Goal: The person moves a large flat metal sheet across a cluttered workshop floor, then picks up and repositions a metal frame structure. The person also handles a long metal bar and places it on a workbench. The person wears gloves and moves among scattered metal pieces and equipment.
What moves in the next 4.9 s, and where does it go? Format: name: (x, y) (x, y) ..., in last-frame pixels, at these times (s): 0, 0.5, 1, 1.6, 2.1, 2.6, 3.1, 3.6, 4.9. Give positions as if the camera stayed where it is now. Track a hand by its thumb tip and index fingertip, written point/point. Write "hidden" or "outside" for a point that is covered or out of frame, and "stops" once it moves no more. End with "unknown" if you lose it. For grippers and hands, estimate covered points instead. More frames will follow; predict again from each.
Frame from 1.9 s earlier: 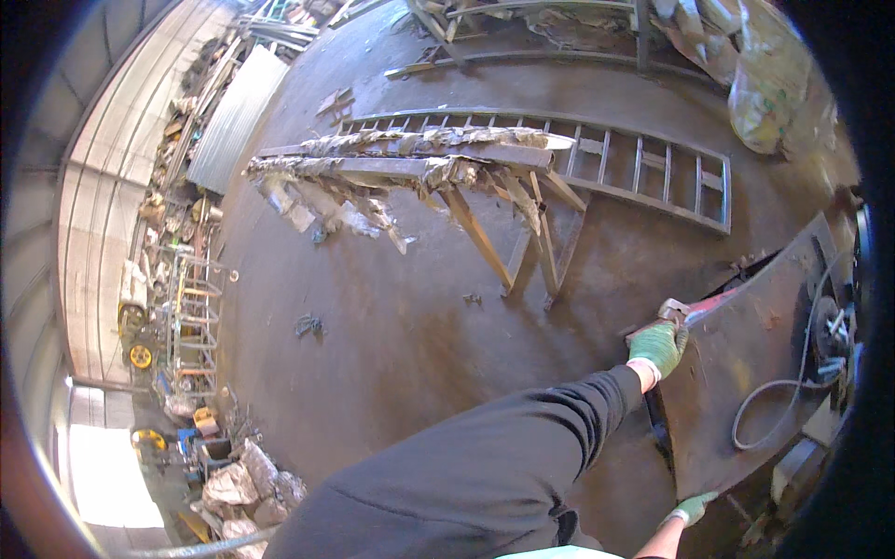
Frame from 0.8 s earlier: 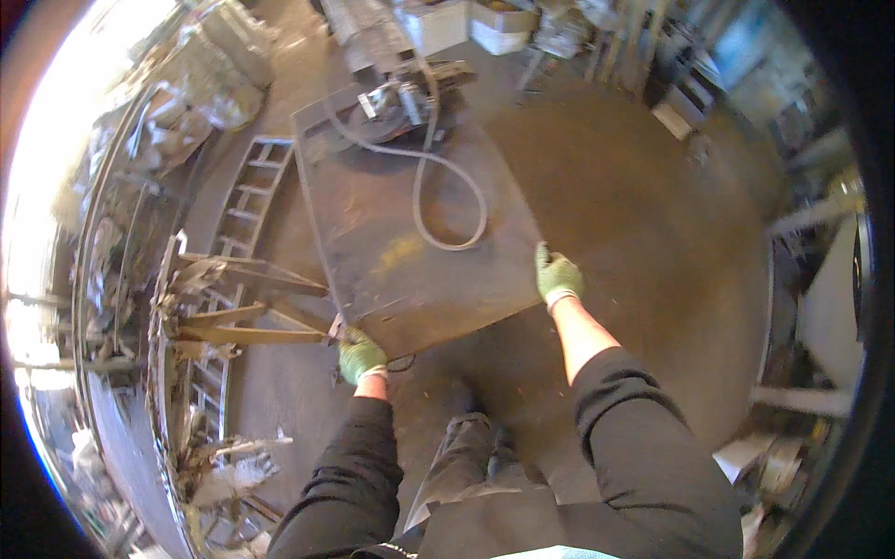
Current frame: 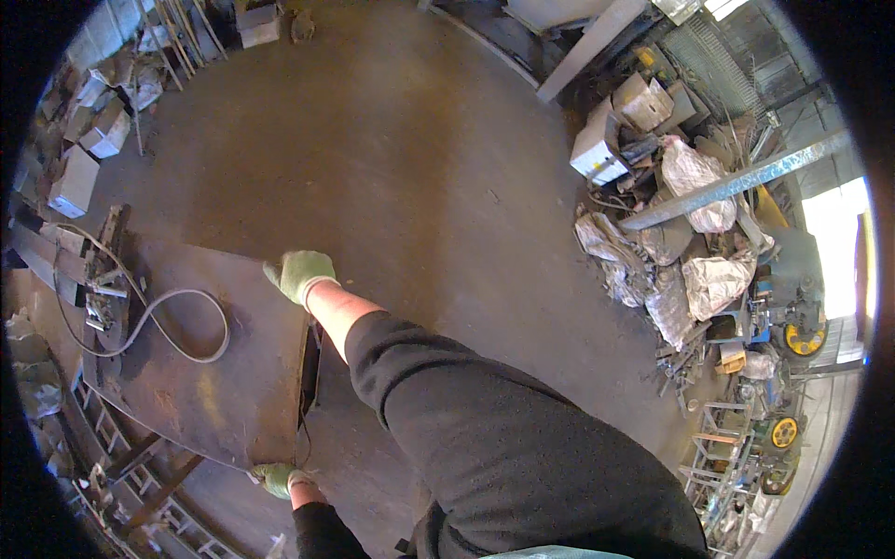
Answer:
rusty steel-topped machine table with belt: (196, 356) (259, 374) (319, 398) (411, 388) (432, 381) (453, 379) (463, 396) (453, 404) hidden
left hand: (251, 467)/(264, 468) (330, 489)/(337, 484) (395, 492)/(382, 495) (485, 517)/(478, 513) (498, 523)/(493, 516) (526, 526)/(516, 520) (544, 529)/(531, 524) (622, 530)/(616, 530) (677, 485)/(674, 475)
right hand: (269, 265)/(291, 273) (375, 285)/(388, 294) (487, 315)/(484, 313) (562, 325)/(559, 324) (570, 326)/(567, 318) (585, 308)/(582, 300) (582, 328)/(582, 319) (559, 344)/(558, 336) outside

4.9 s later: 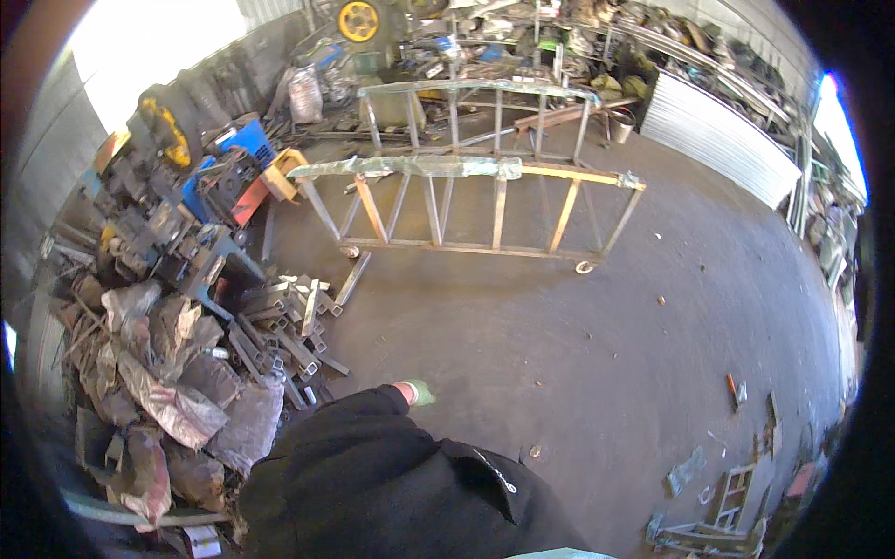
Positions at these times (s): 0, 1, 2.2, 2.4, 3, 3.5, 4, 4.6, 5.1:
wheeled metal frame cart with wrapped rails: (468, 182) (468, 182) (486, 162) (481, 163) (489, 161) (516, 171) (528, 173) (526, 173) (508, 177)
left hand: (435, 401)/(423, 395) (403, 418)/(403, 416) (427, 186)/(425, 205) (433, 191)/(423, 205) (435, 192)/(422, 202) (467, 199)/(455, 208) (539, 218)/(520, 233) (444, 308)/(432, 315) (470, 379)/(467, 396)
right hand: (595, 498)/(584, 505) (620, 416)/(617, 425) (608, 199)/(615, 199) (611, 206)/(618, 207) (606, 203)/(617, 213) (637, 223)/(645, 232) (629, 227)/(631, 225) (621, 218)/(626, 221) (596, 197)/(603, 198)

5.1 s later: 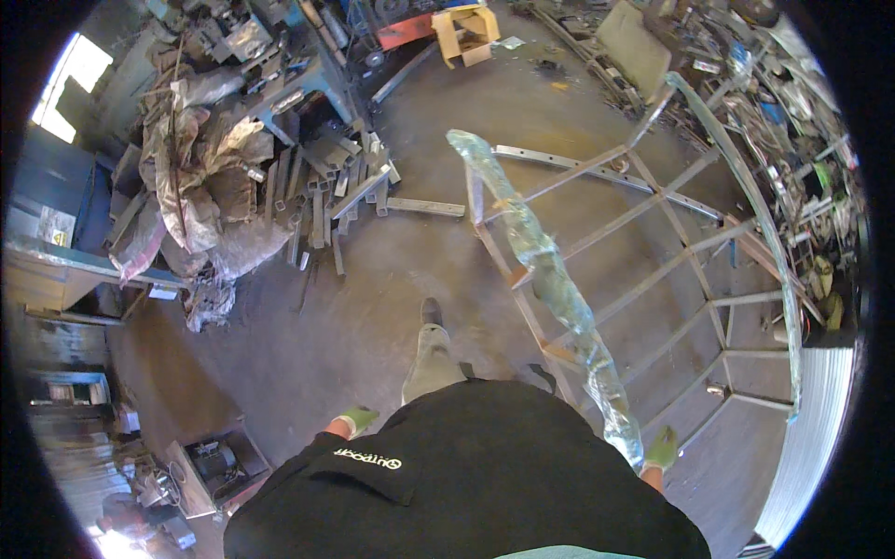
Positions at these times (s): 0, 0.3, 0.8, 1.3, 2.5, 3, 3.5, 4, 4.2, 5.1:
wheeled metal frame cart with wrapped rails: (646, 286) (627, 251) (612, 240) (623, 248) (626, 258) (627, 223) (641, 249) (653, 271) (656, 285) (668, 252)
left hand: (379, 413)/(372, 414) (344, 331)/(339, 331) (325, 299)/(323, 296) (330, 206)/(328, 211) (346, 160)/(346, 163) (381, 76)/(377, 83) (460, 63)/(455, 67) (558, 63)/(555, 64) (635, 76)/(636, 76) (677, 113)/(677, 114)
right hand: (662, 426)/(668, 429) (600, 305)/(605, 307) (589, 309)/(594, 318) (584, 326)/(586, 337) (584, 349)/(578, 371) (518, 256)/(523, 291) unknown

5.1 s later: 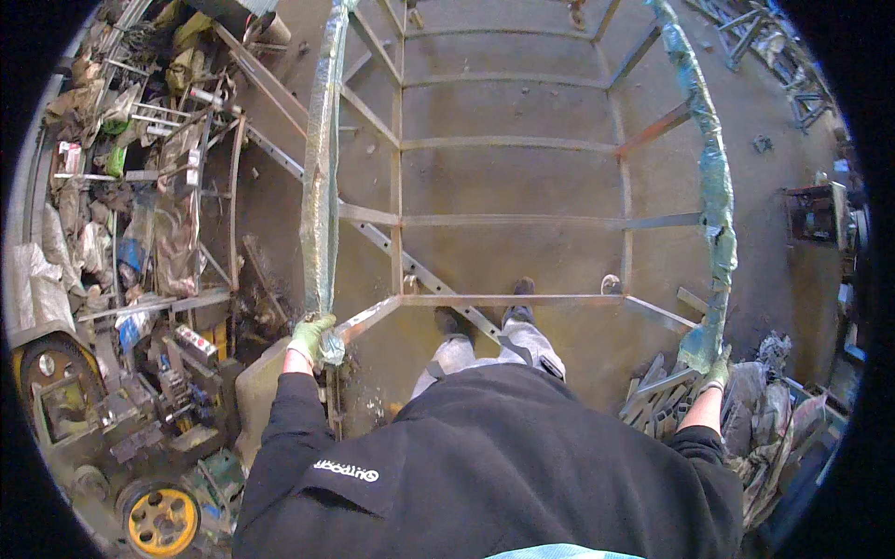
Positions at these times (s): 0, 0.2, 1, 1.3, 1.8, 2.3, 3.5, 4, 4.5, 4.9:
wheeled metal frame cart with wrapped rails: (510, 154) (514, 143) (531, 136) (537, 125) (549, 129) (548, 125) (527, 103) (515, 104) (493, 142) (534, 82)
left hand: (332, 316)/(330, 315) (328, 319)/(325, 316) (319, 301)/(318, 300) (322, 285)/(318, 281) (315, 260)/(301, 250) (309, 236)/(294, 227) (310, 176)/(299, 168) (309, 155)/(298, 146) (362, 178)/(350, 160) (357, 341)/(360, 330)
right hand: (727, 344)/(720, 345) (711, 323)/(712, 323) (716, 287)/(718, 302) (712, 288)/(714, 303) (700, 311)/(706, 328) (673, 325)/(677, 340) (619, 305)/(623, 320) (608, 293)/(612, 306) (511, 299)/(532, 292) (409, 439)/(413, 444)

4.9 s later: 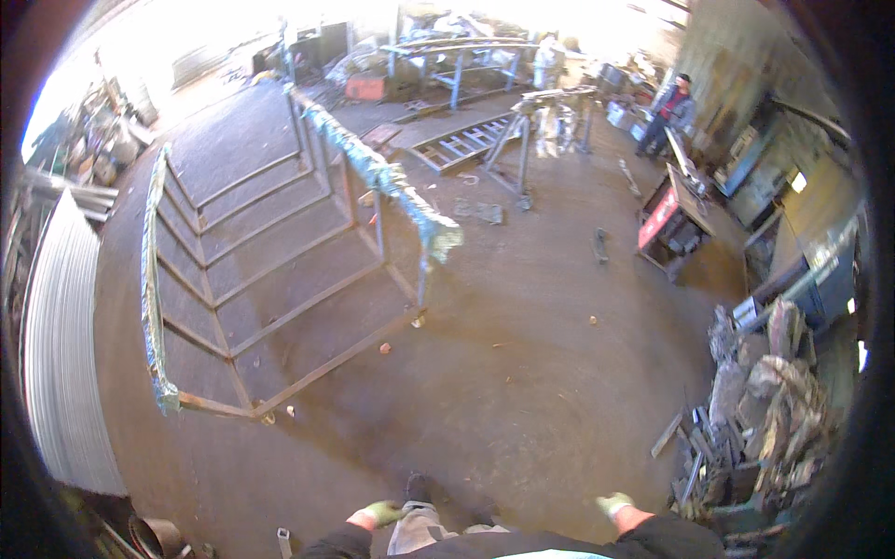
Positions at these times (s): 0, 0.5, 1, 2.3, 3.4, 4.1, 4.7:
left hand: (404, 516)/(397, 512) (394, 485)/(392, 480) (627, 519)/(620, 507) (702, 543)/(698, 534) outside outside outside
right hand: (592, 505)/(604, 504) outside outside outside unknown

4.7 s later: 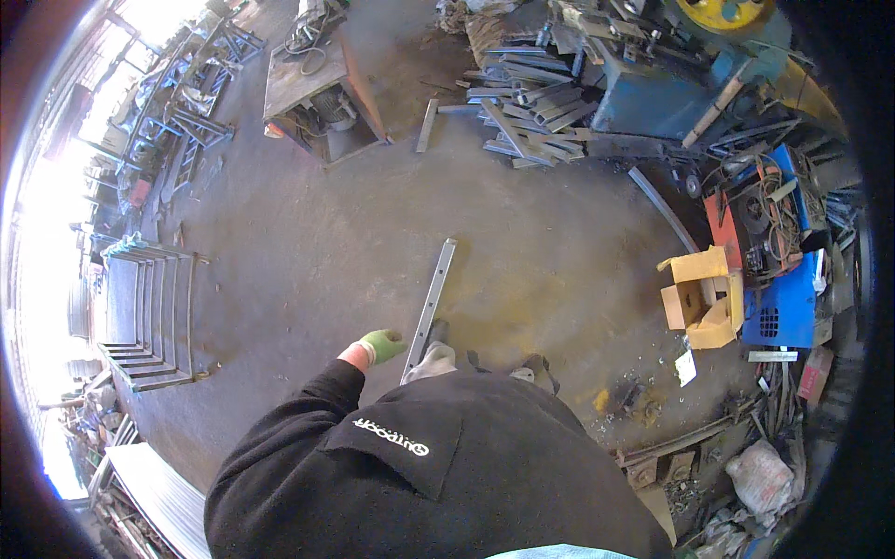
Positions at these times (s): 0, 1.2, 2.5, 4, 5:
rusty steel-topped machine table with belt: (319, 95) (319, 95) (319, 95) (271, 169) (266, 163)
left hand: (404, 344)/(397, 341) (309, 341)/(305, 341) (276, 341)/(277, 337) (297, 214)/(280, 232) (291, 203)/(275, 220)
right hand: (593, 427)/(588, 429) (541, 408)/(541, 412) (487, 427)/(494, 432) (371, 164)/(398, 149) (359, 149)/(385, 134)

